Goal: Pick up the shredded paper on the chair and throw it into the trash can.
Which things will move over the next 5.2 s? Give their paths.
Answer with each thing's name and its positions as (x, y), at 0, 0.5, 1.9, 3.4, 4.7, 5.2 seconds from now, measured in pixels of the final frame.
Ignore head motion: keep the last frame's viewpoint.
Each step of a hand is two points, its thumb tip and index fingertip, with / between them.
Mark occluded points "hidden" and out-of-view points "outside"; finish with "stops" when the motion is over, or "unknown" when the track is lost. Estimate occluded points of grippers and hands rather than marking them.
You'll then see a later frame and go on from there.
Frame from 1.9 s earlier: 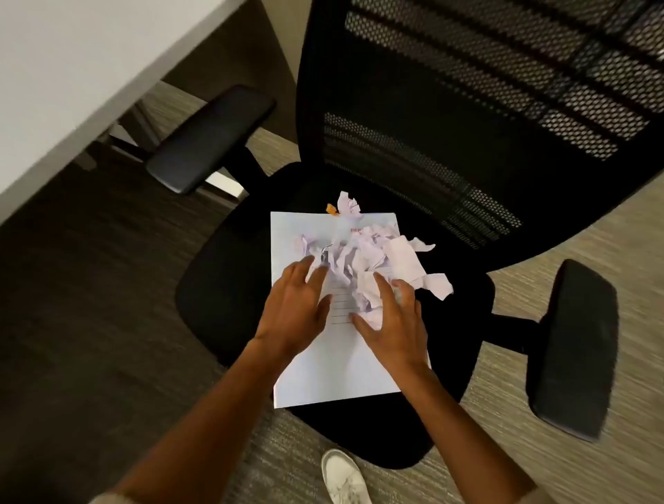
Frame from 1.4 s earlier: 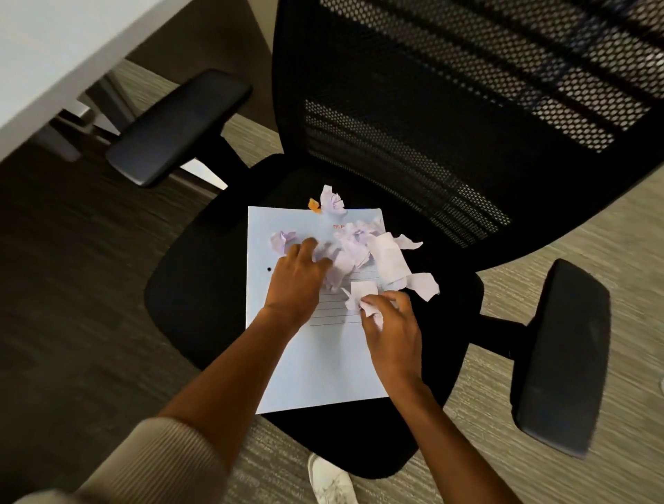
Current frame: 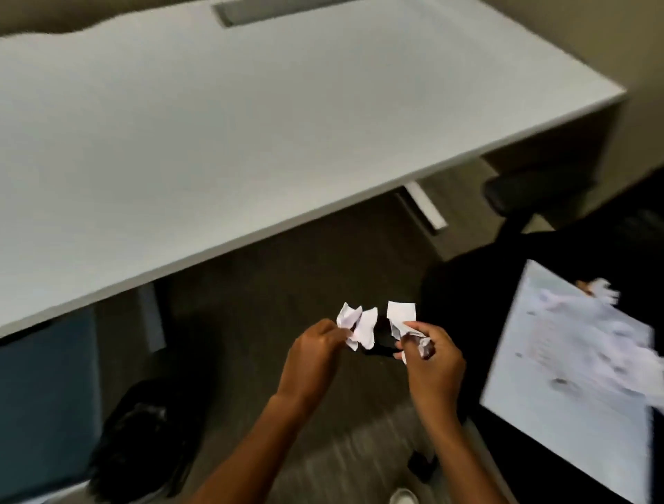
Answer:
crumpled white paper scraps: (357, 324) (85, 443) hidden hidden hidden hidden
crumpled white paper scraps: (407, 325) (129, 416) hidden hidden hidden hidden
small crumpled paper scrap: (547, 300) (547, 300) (547, 300) (551, 326) (199, 403) (76, 472)
crumpled white paper scraps: hidden hidden hidden (583, 401) (226, 377) (101, 445)
left hand: (340, 346)/(353, 337) (82, 464)/(93, 455) (263, 342)/(258, 323) (564, 321)/(569, 323) (198, 404)/(202, 397) (69, 469)/(72, 461)
right hand: (407, 342)/(404, 327) (135, 428)/(125, 424) (305, 333)/(312, 321) (587, 395)/(590, 389) (214, 372)/(213, 370) (85, 446)/(89, 439)

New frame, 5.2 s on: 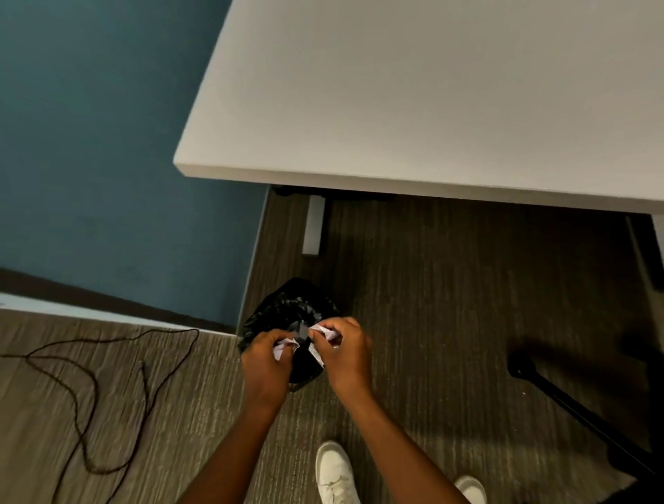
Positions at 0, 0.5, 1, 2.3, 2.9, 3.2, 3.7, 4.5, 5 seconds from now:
small crumpled paper scrap: (283, 347) (243, 335) hidden hidden hidden hidden hidden hidden hidden
crumpled white paper scraps: (322, 339) (283, 330) hidden hidden hidden hidden hidden hidden hidden
small crumpled paper scrap: outside outside outside outside outside outside outside outside (375, 336)
large torn white paper pieces: outside outside outside outside outside outside outside outside (421, 320)
left hand: (290, 344)/(294, 339) (263, 333)/(262, 326) (285, 336)/(276, 321) outside outside outside outside outside (386, 338)/(387, 334)
right hand: (314, 333)/(318, 328) (275, 322)/(281, 313) (324, 319)/(324, 315) outside outside outside outside outside (413, 335)/(409, 326)

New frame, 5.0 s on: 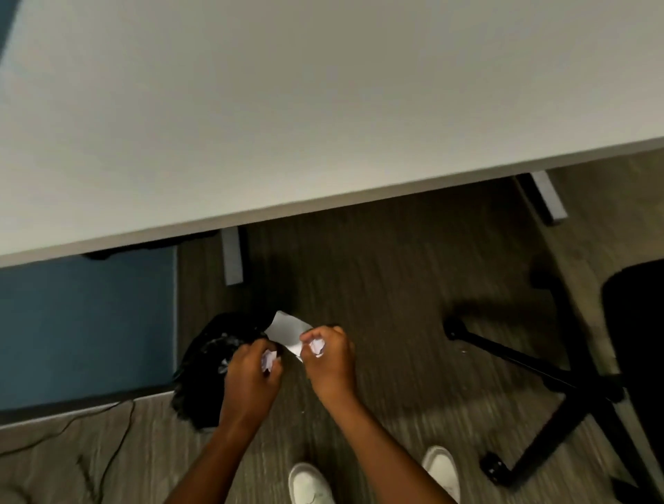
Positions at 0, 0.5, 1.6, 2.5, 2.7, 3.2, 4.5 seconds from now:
small crumpled paper scrap: (269, 361) (178, 401) hidden hidden hidden hidden hidden
large torn white paper pieces: (294, 335) (218, 374) (195, 367) stops
crumpled white and orange paper scraps: outside outside outside outside outside outside (583, 279)
left hand: (278, 359)/(278, 354) (185, 403)/(182, 392) (441, 323)/(432, 295) outside outside outside (586, 284)/(616, 273)
right hand: (305, 347)/(299, 340) (202, 388)/(202, 379) (584, 314)/(613, 296) outside outside outside (663, 302)/(663, 292)

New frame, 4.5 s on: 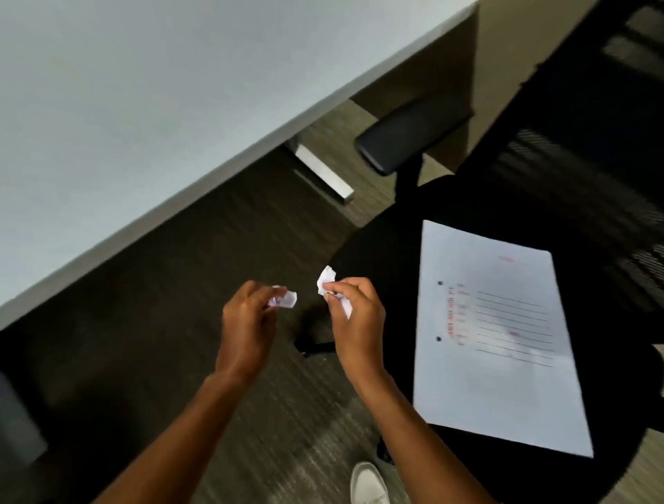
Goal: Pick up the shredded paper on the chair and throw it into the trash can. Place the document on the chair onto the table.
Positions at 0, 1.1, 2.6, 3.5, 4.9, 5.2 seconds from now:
crumpled white and orange paper scraps: (282, 299) outside hidden hidden hidden hidden
crumpled white paper scraps: (332, 288) outside hidden hidden hidden hidden
white document with red print: (496, 330) (496, 330) (496, 330) (496, 330) (463, 286) (476, 164)
left hand: (272, 312)/(287, 290) outside outside (370, 333)/(359, 309) (412, 301)/(405, 293) (390, 171)/(380, 156)
right hand: (329, 297)/(326, 287) outside (77, 478)/(71, 463) (500, 307)/(516, 288) (568, 316)/(571, 303) (644, 188)/(644, 172)

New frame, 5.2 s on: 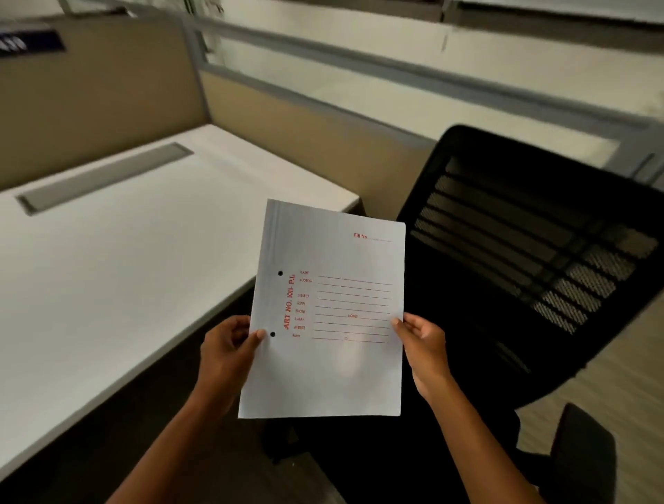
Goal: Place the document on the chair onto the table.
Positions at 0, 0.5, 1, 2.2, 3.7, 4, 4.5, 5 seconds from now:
white document with red print: (327, 310) (170, 166) outside outside outside outside outside outside
left hand: (264, 330)/(262, 323) outside unknown
right hand: (392, 320)/(390, 313) (264, 189)/(262, 196) outside outside outside outside outside outside

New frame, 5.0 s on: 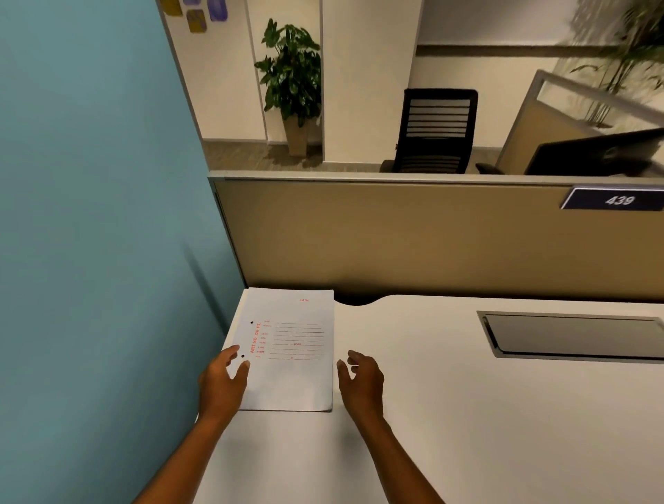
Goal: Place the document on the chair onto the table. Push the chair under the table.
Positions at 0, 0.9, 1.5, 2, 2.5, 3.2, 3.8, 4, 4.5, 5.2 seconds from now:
left hand: (247, 365)/(236, 349) outside unknown
right hand: (342, 362)/(351, 352) outside unknown

